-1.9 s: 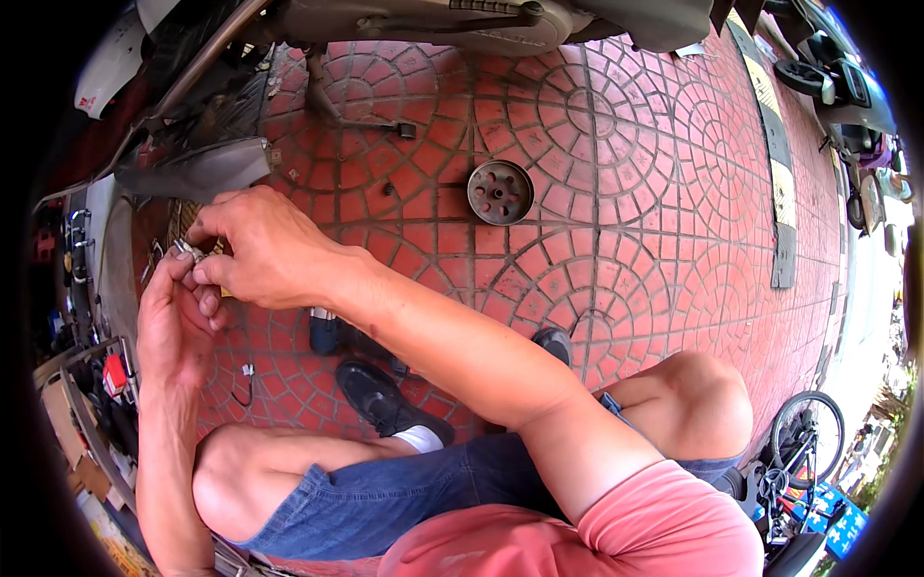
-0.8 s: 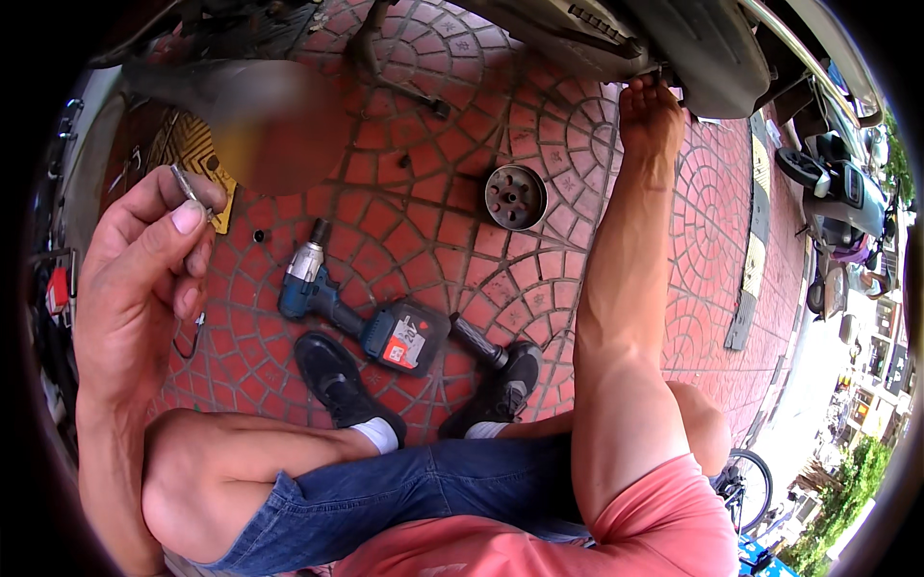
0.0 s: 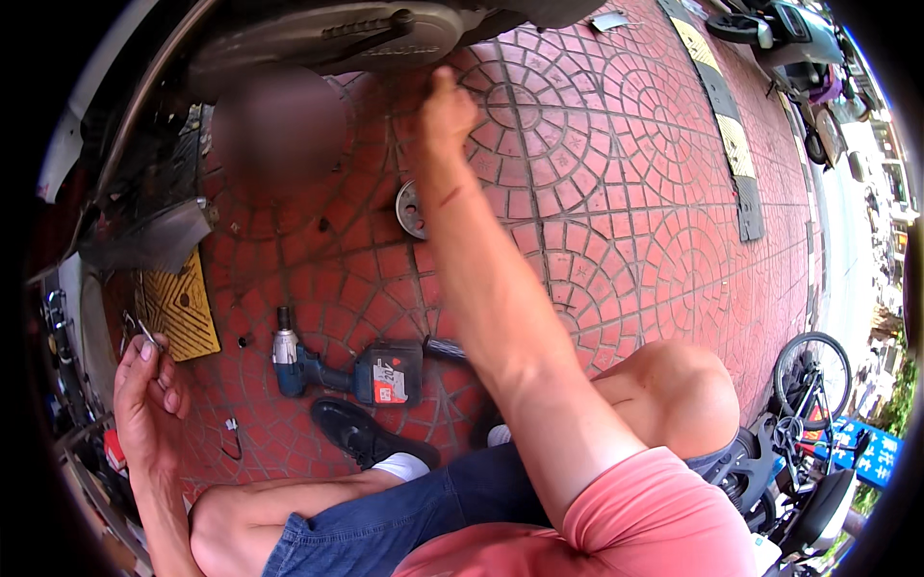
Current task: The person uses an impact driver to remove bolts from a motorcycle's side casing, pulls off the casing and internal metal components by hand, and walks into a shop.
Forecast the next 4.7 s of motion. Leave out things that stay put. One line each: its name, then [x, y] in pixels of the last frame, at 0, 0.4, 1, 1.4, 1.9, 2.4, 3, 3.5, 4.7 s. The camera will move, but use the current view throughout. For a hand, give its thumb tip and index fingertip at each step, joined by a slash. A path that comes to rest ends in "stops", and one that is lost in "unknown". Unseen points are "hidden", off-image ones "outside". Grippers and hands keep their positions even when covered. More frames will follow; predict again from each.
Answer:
silver bolt: [147, 333] [135, 314] hidden hidden hidden hidden hidden hidden hidden
left hand: [144, 342]/[155, 340] [134, 316]/[146, 318] [176, 389]/[205, 380] [208, 486]/[228, 461] [196, 494]/[214, 468] [205, 486]/[222, 459] [200, 466]/[223, 447] [202, 475]/[222, 449] [213, 450]/[232, 453]
right hand: [440, 65]/[421, 89] [157, 337]/[163, 315] [322, 64]/[314, 64] outside outside outside outside outside outside/[442, 57]

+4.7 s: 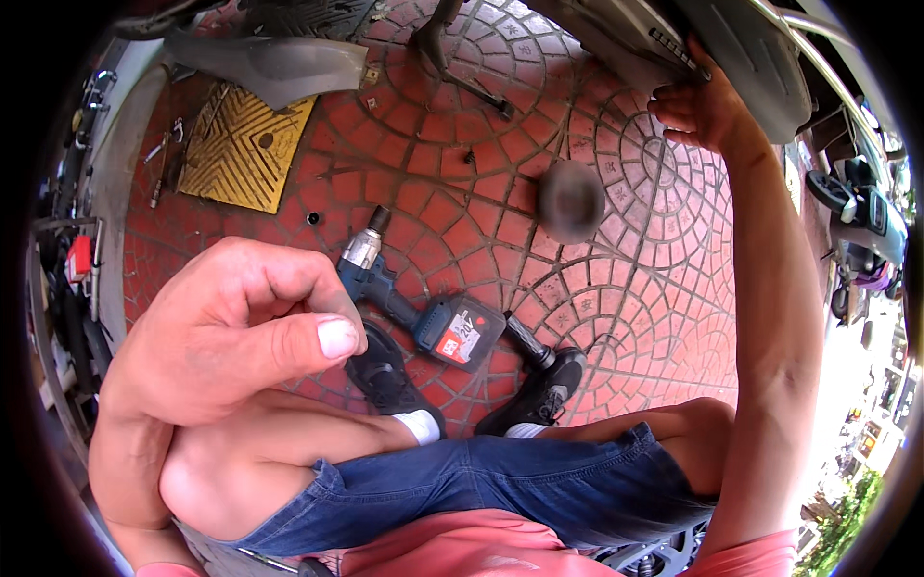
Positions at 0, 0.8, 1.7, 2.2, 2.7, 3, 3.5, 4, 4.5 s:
slim metal socket bit: hidden hidden hidden [212, 99] [214, 109] [290, 136] [632, 47] hidden hidden
left hand: [356, 342]/[350, 353] [281, 209]/[267, 231] [338, 125]/[330, 112] [215, 108]/[207, 102] [214, 114]/[205, 112] [297, 85]/[303, 96] [623, 5]/[630, 16] outside outside
right hand: [689, 36]/[655, 96] [687, 37]/[654, 100] [695, 44]/[672, 110] [700, 49]/[674, 115] [701, 50]/[666, 102] [705, 47]/[670, 111] [694, 40]/[663, 107] stops

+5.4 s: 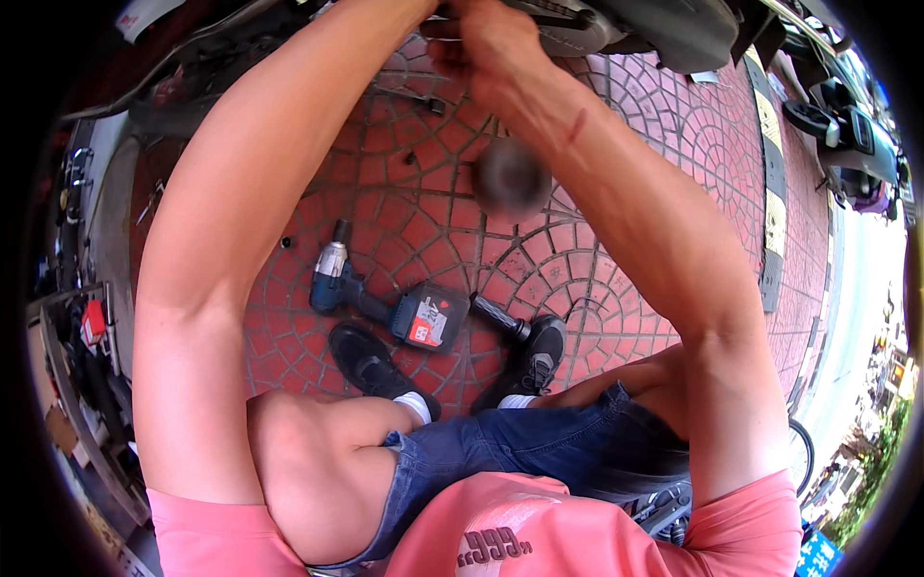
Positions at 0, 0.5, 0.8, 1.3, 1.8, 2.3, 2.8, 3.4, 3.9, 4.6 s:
slim metal socket bit: hidden [432, 22] hidden hidden hidden hidden hidden hidden [160, 359] [122, 452]
left hand: outside [465, 13]/[453, 30] [426, 141]/[418, 155] [429, 199]/[421, 217] [404, 217]/[394, 228] [368, 189]/[360, 201] [318, 169]/[315, 194] [286, 151]/[293, 168] [182, 259]/[177, 274] [161, 550]/[159, 526]
right hand: outside/[428, 7] outside outside outside outside outside [487, 350]/[489, 291] [459, 350]/[469, 274] [423, 325]/[454, 246] [724, 558]/[718, 549]

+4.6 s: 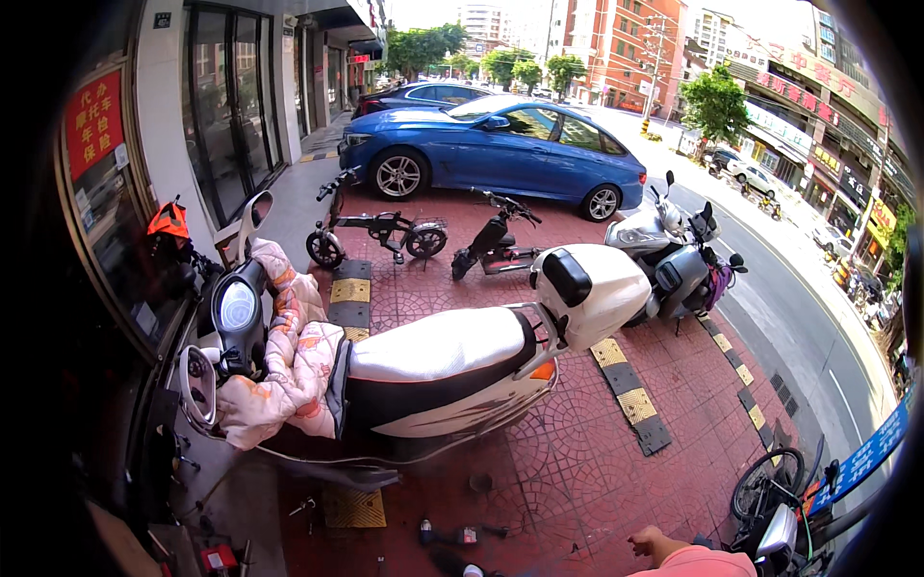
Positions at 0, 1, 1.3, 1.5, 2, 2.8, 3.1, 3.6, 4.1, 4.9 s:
left hand: outside outside outside outside [168, 521]/[176, 525] [113, 450]/[118, 455] [117, 437]/[123, 440] unknown
right hand: [634, 545]/[637, 547] [329, 504]/[343, 502] [212, 445]/[220, 438] [176, 419]/[184, 413] [166, 350]/[170, 348] [113, 309]/[116, 310] [94, 331]/[94, 332] [74, 353]/[78, 352] [51, 380]/[52, 379] unknown

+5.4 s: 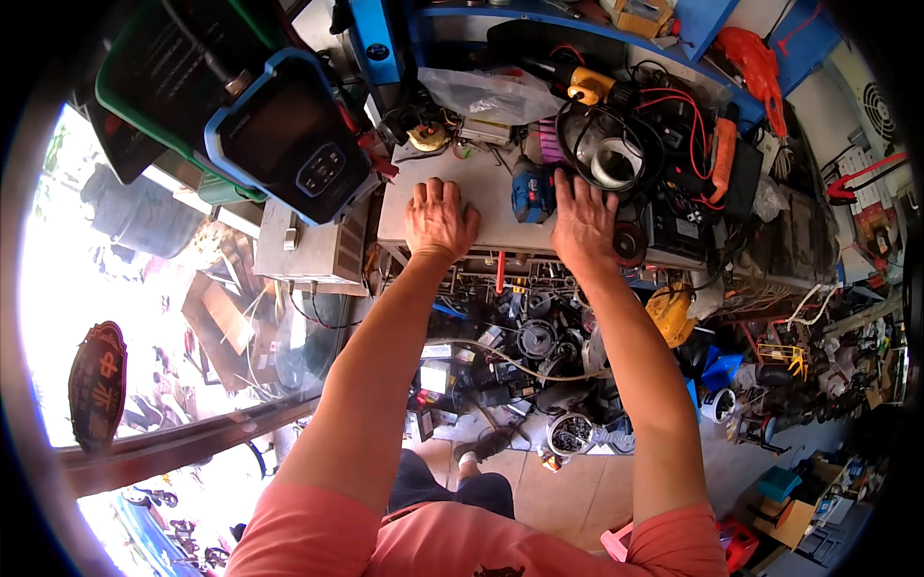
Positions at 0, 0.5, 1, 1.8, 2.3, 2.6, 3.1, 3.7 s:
small blue cordless impact driver: [533, 189] [561, 376] [455, 546] [210, 550] [165, 524] [183, 471] [149, 420] [121, 366]
slim metal socket bit: hidden hidden hidden [211, 560] [173, 536] hidden hidden hidden
left hand: [470, 208]/[453, 195] [481, 202]/[462, 188] [400, 548]/[405, 536] [216, 567]/[214, 562] [185, 554]/[187, 551] [236, 569]/[243, 572] outside [160, 458]/[165, 461]
right hand: [566, 209]/[565, 172] [518, 404]/[523, 376] [455, 560]/[446, 543] [222, 561]/[221, 554] [171, 530]/[173, 530] [194, 481]/[195, 480] [268, 516]/[276, 515] [125, 377]/[125, 363]

